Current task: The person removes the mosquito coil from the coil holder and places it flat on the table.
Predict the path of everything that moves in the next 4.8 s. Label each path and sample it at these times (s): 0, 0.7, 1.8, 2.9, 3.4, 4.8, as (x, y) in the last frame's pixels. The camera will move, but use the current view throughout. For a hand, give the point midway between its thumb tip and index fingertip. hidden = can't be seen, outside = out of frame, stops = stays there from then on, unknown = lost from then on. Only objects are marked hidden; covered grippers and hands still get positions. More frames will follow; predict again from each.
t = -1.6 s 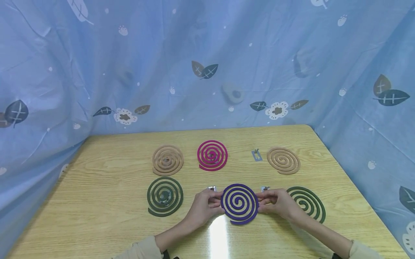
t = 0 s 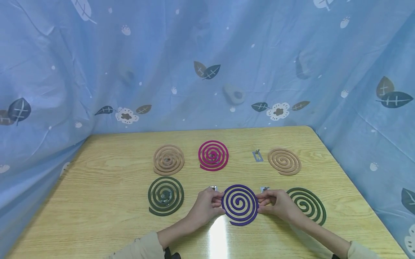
left hand: (226, 206) (225, 206) (225, 202) (213, 166) (212, 160) (205, 155)
right hand: (257, 206) (258, 207) (260, 200) (242, 168) (236, 161) (234, 156)

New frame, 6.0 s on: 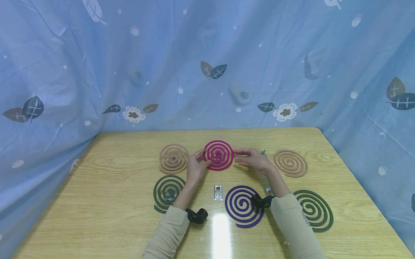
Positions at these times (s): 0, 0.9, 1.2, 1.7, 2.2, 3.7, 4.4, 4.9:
magenta mosquito coil: (219, 155) (219, 155) (220, 155) (219, 154) (221, 154) (234, 159) (240, 160) (244, 161)
left hand: (208, 155) (207, 155) (207, 156) (207, 155) (209, 156) (223, 161) (229, 161) (233, 163)
right hand: (235, 156) (234, 156) (234, 154) (233, 153) (235, 155) (251, 161) (256, 162) (261, 162)

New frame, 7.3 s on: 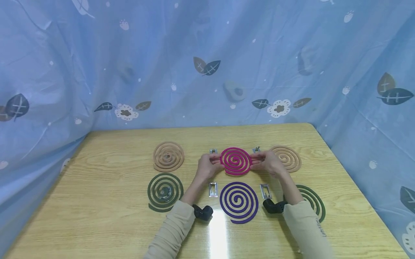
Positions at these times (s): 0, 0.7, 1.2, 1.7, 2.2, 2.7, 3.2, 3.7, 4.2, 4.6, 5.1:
left hand: (224, 162) (224, 163) (224, 163) (224, 163) (224, 162) (224, 163) (225, 160) (225, 164) (201, 176) (180, 183) (153, 191)
right hand: (252, 163) (252, 163) (251, 163) (251, 163) (251, 163) (250, 162) (252, 158) (246, 165) (230, 183) (208, 189) (189, 196)

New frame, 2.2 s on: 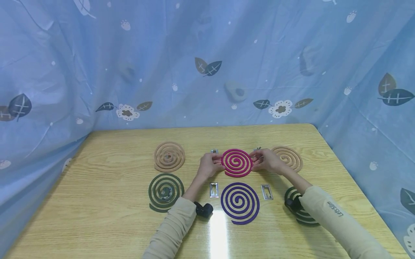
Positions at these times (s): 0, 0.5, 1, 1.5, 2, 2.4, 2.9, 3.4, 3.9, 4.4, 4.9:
left hand: (225, 163) (225, 164) (226, 160) (226, 164) (202, 176) (181, 183) (154, 191) (145, 192) (149, 194) stops
right hand: (252, 163) (251, 163) (254, 159) (247, 165) (231, 184) (209, 189) (190, 196) (184, 194) (183, 191) stops

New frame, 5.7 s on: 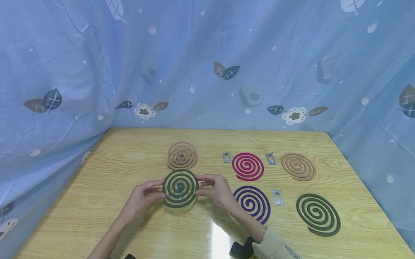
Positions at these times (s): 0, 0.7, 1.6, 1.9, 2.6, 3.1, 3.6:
dark green mosquito coil: (180, 189) (184, 189) (193, 192) (196, 193) (202, 194) (203, 197) (203, 200)
left hand: (166, 189) (169, 193) (178, 196) (181, 196) (188, 197) (189, 200) (189, 204)
right hand: (196, 187) (200, 190) (209, 194) (212, 194) (219, 195) (220, 198) (220, 201)

